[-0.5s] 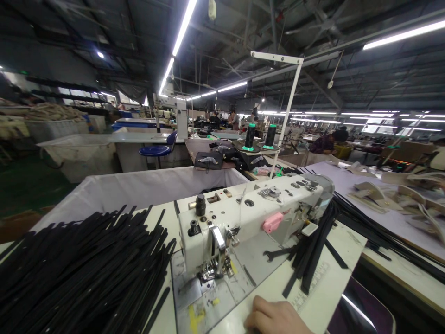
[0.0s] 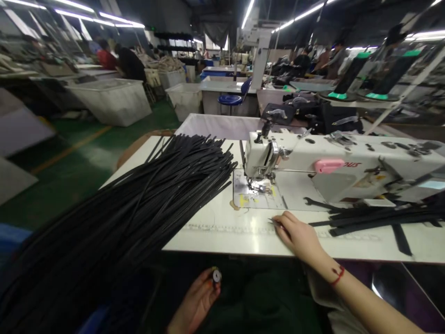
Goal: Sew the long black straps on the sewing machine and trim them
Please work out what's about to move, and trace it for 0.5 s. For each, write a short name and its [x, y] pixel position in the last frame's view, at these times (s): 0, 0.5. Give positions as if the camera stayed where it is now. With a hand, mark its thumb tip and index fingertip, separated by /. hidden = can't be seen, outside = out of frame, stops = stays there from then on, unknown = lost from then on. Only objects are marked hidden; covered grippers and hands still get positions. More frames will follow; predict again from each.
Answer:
small round metal bobbin: [217, 276] [227, 297]
small thread snips: [274, 221] [260, 277]
left hand: [215, 277]/[216, 269] [222, 308]/[224, 282]
right hand: [279, 226]/[274, 221] [265, 280]/[254, 274]

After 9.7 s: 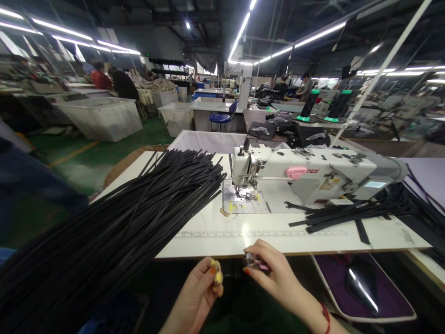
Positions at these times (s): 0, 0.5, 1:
small round metal bobbin: [215, 270] [241, 266] [244, 262]
metal bobbin case: [249, 259] [241, 265] [242, 261]
left hand: [218, 268]/[216, 274] [233, 265]/[244, 263] [233, 269]/[232, 287]
right hand: [248, 268]/[246, 258] [239, 278]/[234, 263] [241, 273]/[235, 259]

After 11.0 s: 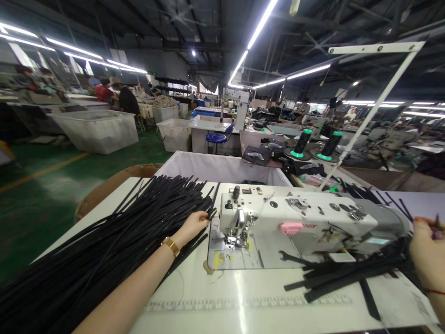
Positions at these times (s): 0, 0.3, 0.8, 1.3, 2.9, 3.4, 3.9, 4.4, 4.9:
small thread snips: hidden [260, 284] [227, 246] [231, 266] hidden hidden hidden hidden [235, 285]
black fabric strap: [211, 212] [202, 229] [200, 229] [198, 231] hidden hidden outside [229, 271] [228, 275]
left hand: [211, 222]/[211, 221] [205, 246]/[202, 245] [203, 249]/[198, 250] [202, 248]/[195, 251] unknown

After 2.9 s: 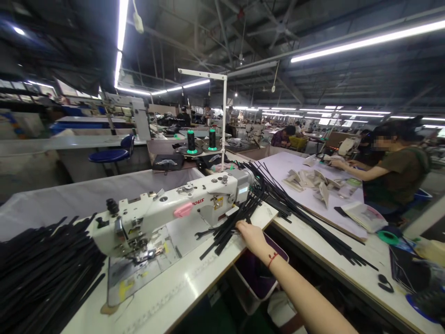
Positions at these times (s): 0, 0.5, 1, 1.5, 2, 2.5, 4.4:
black fabric strap: hidden hidden outside [142, 284] [142, 289] [143, 287] [139, 270]

